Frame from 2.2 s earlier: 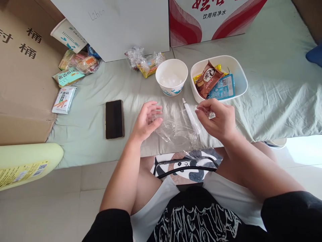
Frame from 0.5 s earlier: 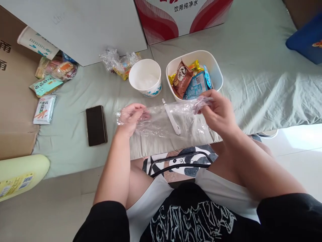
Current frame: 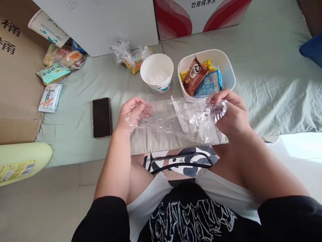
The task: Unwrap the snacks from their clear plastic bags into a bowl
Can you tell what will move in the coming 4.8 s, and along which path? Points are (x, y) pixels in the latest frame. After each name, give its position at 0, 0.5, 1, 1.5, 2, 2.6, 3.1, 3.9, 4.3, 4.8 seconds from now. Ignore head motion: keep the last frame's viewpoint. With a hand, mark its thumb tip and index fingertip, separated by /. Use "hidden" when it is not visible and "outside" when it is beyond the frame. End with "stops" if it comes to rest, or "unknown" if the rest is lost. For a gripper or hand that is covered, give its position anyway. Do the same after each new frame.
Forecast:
clear plastic bag: (176, 120) (174, 119) (168, 116) (166, 111) (167, 119) (190, 142) (172, 112) (181, 128) (174, 119) (172, 113)
left hand: (147, 103)/(141, 103) (125, 94)/(129, 105) (134, 97)/(134, 101) (145, 111)/(139, 95) (121, 90)/(130, 106) (146, 118)/(149, 103) (134, 107)/(158, 96) (155, 104)/(161, 120) (161, 115)/(157, 103) (168, 117)/(165, 114)
right hand: (211, 97)/(215, 103) (222, 91)/(211, 106) (207, 106)/(208, 111) (205, 106)/(206, 112) (211, 100)/(209, 113) (214, 106)/(199, 108) (180, 121)/(185, 122) (198, 106)/(195, 113) (187, 114)/(194, 96) (179, 118)/(185, 118)

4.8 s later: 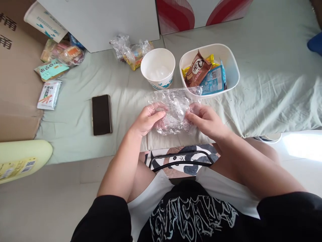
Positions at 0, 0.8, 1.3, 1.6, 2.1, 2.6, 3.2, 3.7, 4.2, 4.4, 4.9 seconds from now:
clear plastic bag: (174, 110) (177, 103) (180, 106) (171, 110) (135, 57) (157, 71) stops
clear plastic snack bag: (139, 52) (139, 52) (139, 52) (139, 52) (139, 52) hidden hidden outside (157, 118) (164, 109) (171, 113)
bunch of yellow snack bars: (137, 58) (137, 58) (137, 58) (137, 58) hidden hidden (148, 46) outside (159, 108) (161, 105) (170, 111)
left hand: (169, 114)/(166, 111) (152, 101)/(145, 96) (181, 117)/(181, 105) (169, 106)/(167, 105) (142, 68)/(132, 71) (164, 70)/(165, 68) (150, 61)/(149, 44) outside (154, 95)/(155, 97) (153, 90)/(154, 92) (168, 105)/(165, 106)
right hand: (181, 115)/(187, 115) (191, 108)/(199, 101) (178, 117)/(184, 119) (175, 114)/(181, 96) (185, 102)/(183, 95) (184, 101)/(183, 100) (178, 102)/(179, 101) (177, 106)/(171, 95) (162, 127)/(155, 126) (167, 118)/(164, 118) (172, 113)/(167, 105)

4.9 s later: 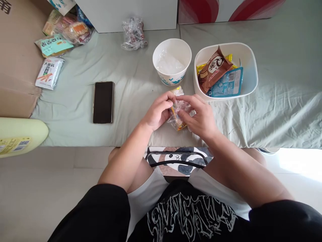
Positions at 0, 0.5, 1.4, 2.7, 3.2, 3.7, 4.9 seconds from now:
clear plastic snack bag: (178, 112) (179, 105) (169, 94) (165, 113) (161, 107) (157, 107) (162, 117)
bunch of yellow snack bars: (177, 109) (176, 103) (168, 92) (168, 110) (174, 112) (170, 112) (179, 119)
white utility knife: hidden hidden (180, 103) (193, 105) (202, 107) stops
left hand: (177, 102)/(173, 102) (179, 111)/(179, 103) (173, 103)/(169, 100) (150, 95)/(143, 91) (136, 91)/(130, 90) (148, 98)/(142, 107) (157, 81)/(158, 81)
right hand: (179, 111)/(175, 102) (178, 109)/(177, 99) (178, 114)/(179, 108) (195, 109)/(187, 110) (205, 99)/(198, 100) (179, 123)/(178, 126) (174, 114)/(172, 102)

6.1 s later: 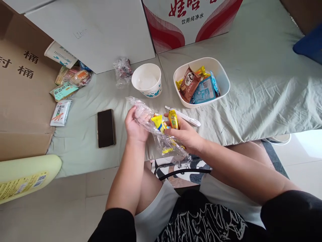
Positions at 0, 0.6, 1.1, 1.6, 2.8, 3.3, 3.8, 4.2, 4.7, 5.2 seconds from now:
clear plastic snack bag: (155, 129) (136, 131) (151, 128) (153, 129) (153, 129) (153, 128) (150, 128) (154, 132) (167, 123) (160, 123)
bunch of yellow snack bars: (166, 128) (166, 129) (251, 60) (239, 63) (256, 72) (220, 65) (212, 75) stops
left hand: (135, 102)/(134, 113) (123, 106)/(119, 110) (126, 106)/(121, 111) (127, 107)/(124, 111) (128, 107)/(124, 108) (131, 107)/(127, 108) (134, 106)/(131, 107) (153, 111)/(151, 115) (161, 115)/(156, 107) (146, 113)/(141, 110)
right hand: (162, 132)/(164, 117) (165, 137)/(165, 119) (238, 77)/(256, 51) (226, 74)/(231, 65) (236, 77)/(240, 65) (221, 86)/(224, 65) (220, 83)/(221, 75) (171, 135)/(165, 119) (184, 114)/(181, 114) unknown

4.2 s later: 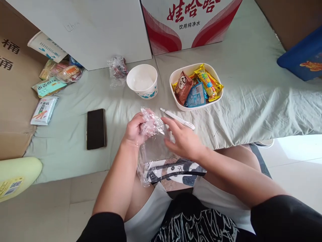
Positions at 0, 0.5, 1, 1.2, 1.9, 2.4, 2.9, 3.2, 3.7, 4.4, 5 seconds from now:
clear plastic snack bag: (149, 134) (162, 126) (155, 126) (159, 130) (158, 128) (167, 125) (175, 127) (165, 118) (165, 119) (167, 131) (162, 133)
left hand: (149, 114)/(146, 117) (157, 118)/(152, 109) (142, 115)/(136, 112) (143, 118)/(133, 119) (125, 105)/(130, 109) (134, 117)/(134, 112) (146, 142)/(143, 140) (134, 122)/(144, 112) (137, 132)/(141, 115) (137, 131)/(146, 117) (120, 118)/(131, 121)
right hand: (166, 139)/(160, 122) (180, 118)/(177, 117) unknown

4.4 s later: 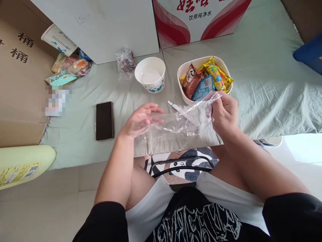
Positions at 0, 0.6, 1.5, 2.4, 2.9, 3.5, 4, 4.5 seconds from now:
clear plastic snack bag: (174, 122) (169, 124) (171, 123) (164, 123) (166, 121) (170, 119) (172, 122) (170, 118)
left hand: (145, 120)/(153, 109) (129, 107)/(139, 112) (145, 110)/(143, 111) (139, 109)/(137, 111) (130, 104)/(127, 105) (128, 100)/(127, 101) (127, 101)/(125, 108) (136, 110)/(129, 106)
right hand: (212, 90)/(207, 107) (209, 93)/(203, 107) (200, 101)/(196, 104) (190, 109)/(193, 111) (202, 100)/(199, 101) (202, 102)/(205, 104) (206, 101)/(210, 104) (200, 102)/(208, 102)

